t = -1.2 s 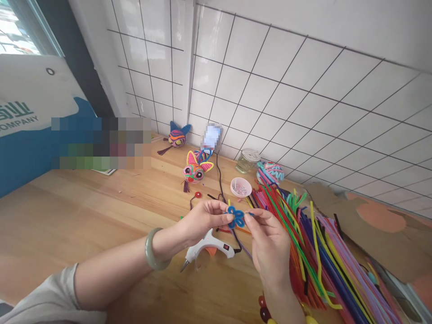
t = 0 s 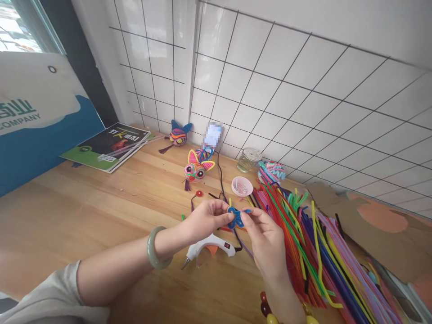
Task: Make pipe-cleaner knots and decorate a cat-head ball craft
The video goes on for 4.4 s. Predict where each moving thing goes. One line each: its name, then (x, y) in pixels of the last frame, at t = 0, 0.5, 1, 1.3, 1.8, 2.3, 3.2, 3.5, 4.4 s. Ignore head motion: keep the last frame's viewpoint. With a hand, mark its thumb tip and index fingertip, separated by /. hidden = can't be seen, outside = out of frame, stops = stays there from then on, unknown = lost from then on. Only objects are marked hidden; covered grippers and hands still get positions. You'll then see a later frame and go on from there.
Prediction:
blue pipe-cleaner flower knot: (236, 218) (237, 218) (232, 209) (231, 207) (235, 214) (233, 215) (232, 205) (232, 208) (232, 212)
left hand: (241, 216)/(234, 220) (241, 215)/(236, 222) (239, 210)/(232, 214) (237, 206)/(231, 212) (240, 215)/(232, 221) (239, 216)/(232, 221) (233, 206)/(229, 211) (234, 208)/(230, 213) (238, 215)/(232, 218)
right hand: (243, 214)/(241, 211) (244, 213)/(243, 212) (242, 220)/(238, 216) (240, 223)/(233, 217) (240, 217)/(242, 216) (239, 216)/(239, 214) (235, 222)/(229, 220) (235, 225)/(234, 213) (242, 221)/(236, 217)

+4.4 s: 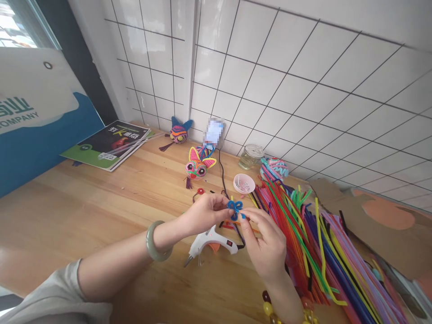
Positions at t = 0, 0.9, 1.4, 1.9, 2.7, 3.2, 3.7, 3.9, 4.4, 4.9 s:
blue pipe-cleaner flower knot: (235, 210) (236, 212) (236, 213) (237, 215) (235, 224) (223, 187) (216, 176) (214, 174) (219, 182) (226, 192)
white hot glue gun: (209, 237) (209, 237) (209, 237) (209, 237) (209, 237) (206, 236) (206, 236) (227, 224) (270, 197) (267, 199)
left hand: (241, 213)/(234, 216) (241, 218)/(238, 219) (240, 208)/(233, 215) (240, 213)/(235, 219) (239, 223)/(234, 226) (219, 188)/(218, 189) (213, 177)/(210, 180) (211, 175)/(208, 177) (218, 181)/(213, 183) (228, 191)/(227, 194)
right hand: (244, 219)/(239, 215) (247, 215)/(243, 214) (247, 217)/(243, 214) (246, 216)/(243, 214) (242, 220)/(240, 220) (215, 234)/(218, 241) (215, 238)/(212, 241) (235, 230)/(231, 230) (269, 206)/(259, 206) (260, 207)/(251, 206)

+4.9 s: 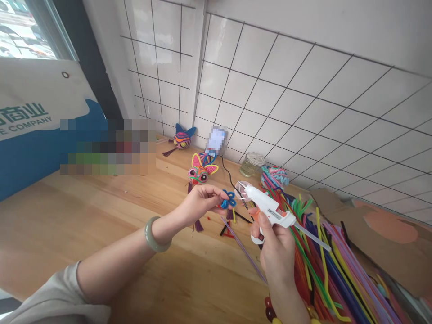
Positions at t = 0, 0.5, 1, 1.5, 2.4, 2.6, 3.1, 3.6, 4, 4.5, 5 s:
blue pipe-cleaner flower knot: (228, 199) (224, 190) (224, 190) (225, 191) (225, 193) (224, 193) (224, 193) (223, 193) (223, 194) (223, 194) (221, 189)
white hot glue gun: (269, 207) (265, 213) (254, 218) (254, 219) (252, 219) stops
left hand: (231, 197)/(229, 200) (222, 185)/(225, 188) (224, 187)/(220, 189) (224, 190)/(221, 190) (222, 192)/(221, 192) (222, 191)/(221, 192) (221, 191)/(221, 192) (221, 190)/(220, 193) (221, 190)/(220, 192) (221, 190)/(220, 193) (219, 187)/(218, 189)
right hand: (261, 214)/(253, 213) (259, 223)/(254, 219) (247, 230)/(248, 221) (248, 231)/(249, 219) (247, 230)/(249, 221) (247, 230)/(248, 221) (246, 231)/(248, 221) (246, 231)/(248, 222) (246, 231)/(248, 221) (246, 230)/(248, 223) (245, 233)/(245, 228)

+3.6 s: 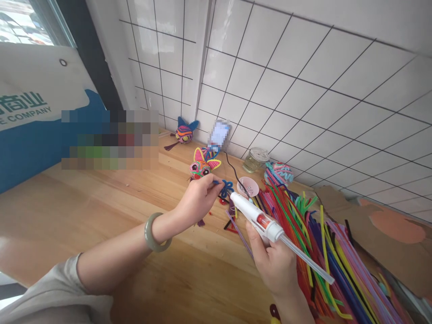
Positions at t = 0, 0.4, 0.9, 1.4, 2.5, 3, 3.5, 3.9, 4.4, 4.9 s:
blue pipe-cleaner flower knot: (226, 189) (225, 189) (226, 189) (224, 184) (233, 202) (237, 218) stops
white hot glue gun: (255, 216) (255, 217) (255, 215) (254, 218) (220, 238) stops
left hand: (224, 186)/(223, 188) (223, 185)/(223, 187) (224, 186)/(223, 188) (221, 182)/(220, 184) (237, 204)/(232, 200) (232, 225)/(243, 207) (238, 218)/(235, 201) (237, 217)/(236, 203) (238, 215)/(236, 201) (236, 218)/(237, 200)
right hand: (249, 227)/(251, 218) (248, 228)/(251, 218) (249, 226)/(251, 219) (247, 230)/(247, 224) (244, 217)/(241, 211) (243, 226)/(238, 223) (250, 223)/(245, 222) (249, 224)/(241, 221) (249, 224)/(241, 221) (245, 225)/(239, 220)

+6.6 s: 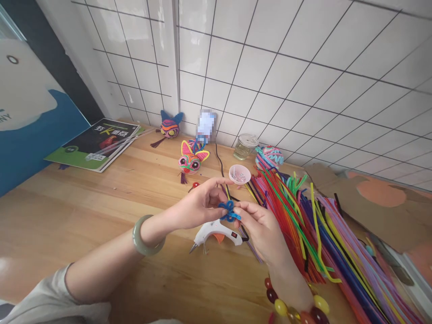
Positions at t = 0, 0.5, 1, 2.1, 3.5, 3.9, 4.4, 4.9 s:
blue pipe-cleaner flower knot: (229, 212) (229, 207) (229, 208) (229, 201) (231, 202) (233, 201) (239, 198) (232, 202)
left hand: (229, 215)/(234, 186) (229, 208)/(231, 183) (229, 210)/(233, 184) (230, 204)/(228, 180) (232, 206)/(228, 184) (227, 190)/(229, 181) (229, 190)/(221, 200) (237, 204)/(229, 207)
right hand: (234, 208)/(230, 213) (239, 203)/(231, 210) (235, 204)/(231, 211) (243, 199)/(238, 196) (233, 208)/(237, 200) (236, 203)/(241, 195) (243, 200)/(249, 191) (234, 205)/(239, 196)

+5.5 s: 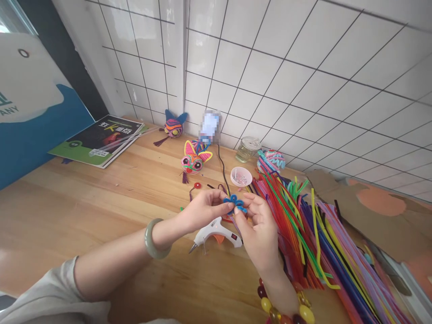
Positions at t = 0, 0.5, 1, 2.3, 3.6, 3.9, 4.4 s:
blue pipe-cleaner flower knot: (235, 203) (230, 198) (233, 206) (227, 195) (229, 198) (224, 192) (230, 199)
left hand: (241, 205)/(233, 207) (233, 197)/(230, 202) (241, 206)/(236, 210) (230, 193)/(229, 199) (231, 196)/(231, 201) (228, 192)/(227, 195) (236, 198)/(230, 200)
right hand: (236, 208)/(242, 197) (238, 208)/(243, 195) (240, 205)/(243, 197) (251, 211)/(247, 210) (233, 209)/(238, 204) (233, 213)/(237, 204) (241, 214)/(238, 206)

